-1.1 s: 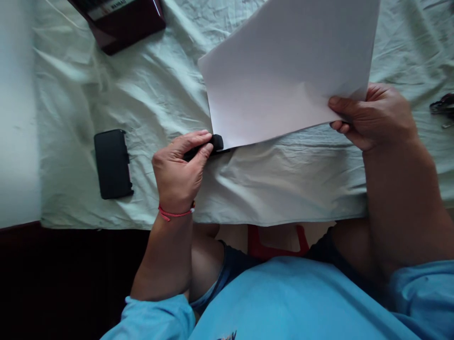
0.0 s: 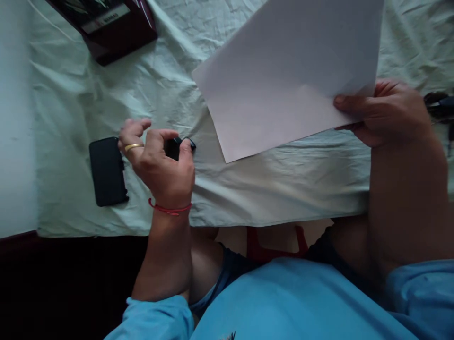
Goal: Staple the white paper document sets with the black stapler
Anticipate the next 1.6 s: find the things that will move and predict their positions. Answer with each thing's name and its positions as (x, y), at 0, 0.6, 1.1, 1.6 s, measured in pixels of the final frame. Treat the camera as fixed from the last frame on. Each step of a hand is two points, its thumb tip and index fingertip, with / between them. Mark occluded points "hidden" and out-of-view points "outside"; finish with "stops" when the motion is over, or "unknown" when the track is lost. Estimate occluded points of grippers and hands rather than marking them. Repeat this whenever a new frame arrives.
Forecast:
black stapler: (174, 149) (169, 157) stops
stack of white paper sheets: (294, 80) (287, 80) (293, 110) (310, 99)
left hand: (192, 139)/(182, 140) (231, 132)/(224, 145) (245, 133)/(239, 140) (255, 148)/(242, 144)
right hand: (327, 103)/(343, 96) (343, 101)/(356, 90) (348, 108)/(346, 92) (356, 99)/(358, 84)

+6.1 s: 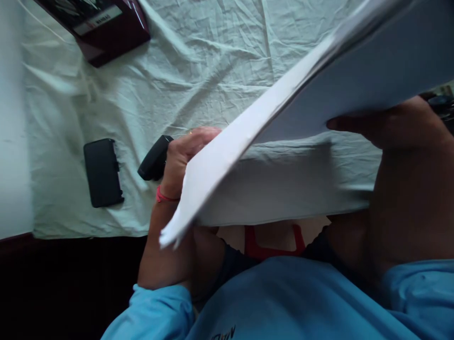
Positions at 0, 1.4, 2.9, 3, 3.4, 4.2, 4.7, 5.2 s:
black stapler: (157, 158) (157, 158) (157, 158) (157, 158) (157, 158) (157, 158) (164, 149) (191, 152)
stack of white paper sheets: (312, 90) (266, 67) (289, 95) (288, 81) (270, 86) (273, 72) (281, 73) (287, 71)
right hand: (326, 134)/(346, 109) (334, 126)/(339, 114) (324, 134)/(333, 110) (325, 129)/(332, 109) (323, 117)/(334, 126) (299, 105)/(322, 107) (314, 103)/(333, 103) (328, 102)/(347, 96)

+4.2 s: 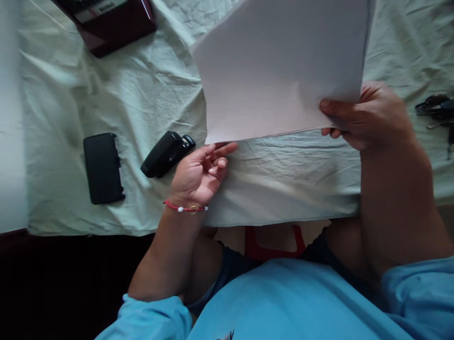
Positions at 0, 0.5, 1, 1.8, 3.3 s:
black stapler: (167, 154) (169, 145) (196, 149) (201, 152) (205, 152)
stack of white paper sheets: (284, 71) (292, 72) (298, 70) (288, 72) (290, 76)
left hand: (214, 148)/(220, 145) (183, 141)/(168, 130) (205, 153)/(205, 137) (211, 156)/(212, 138) (220, 150)/(223, 146)
right hand: (309, 105)/(332, 108) (323, 104)/(343, 105) (337, 103)/(357, 98) (334, 106)/(360, 97) (326, 112)/(340, 104)

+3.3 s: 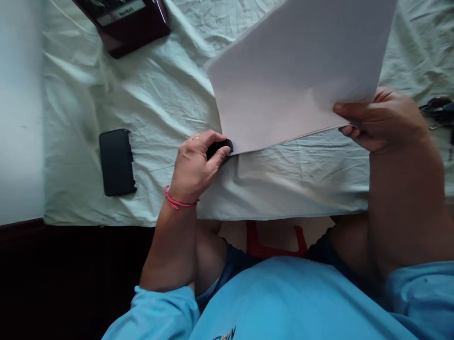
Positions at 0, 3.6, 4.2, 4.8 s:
black stapler: (215, 149) (192, 153) stops
stack of white paper sheets: (298, 77) (306, 96) (308, 78) (308, 94)
left hand: (228, 148)/(232, 143) (250, 124)/(253, 139) (268, 149)/(263, 154) (265, 141)/(255, 153)
right hand: (333, 113)/(347, 105) (348, 99)/(351, 106) (367, 89)/(373, 89) (356, 103)/(354, 93)

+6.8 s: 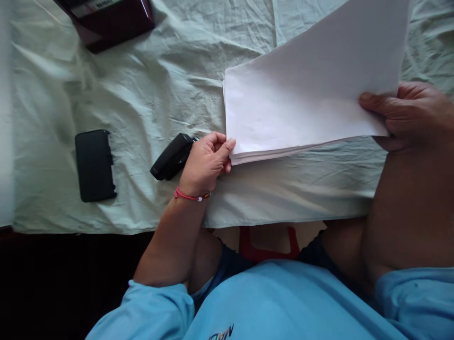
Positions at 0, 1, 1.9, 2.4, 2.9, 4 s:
stack of white paper sheets: (312, 93) (314, 85) (312, 80) (313, 89) (310, 86) (310, 94)
right hand: (355, 104)/(357, 95) (357, 94)/(366, 90) (357, 92)/(366, 89) (359, 100)/(362, 95) (360, 102)/(361, 96) (358, 102)/(360, 99)

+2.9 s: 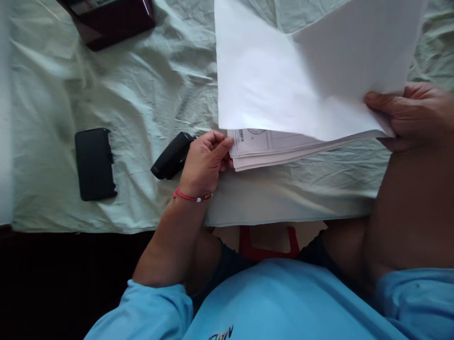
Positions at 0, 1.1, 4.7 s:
stack of white paper sheets: (312, 85) (312, 93) (292, 62)
right hand: (362, 102)/(363, 96) (360, 102)/(362, 98) (350, 121)/(358, 99)

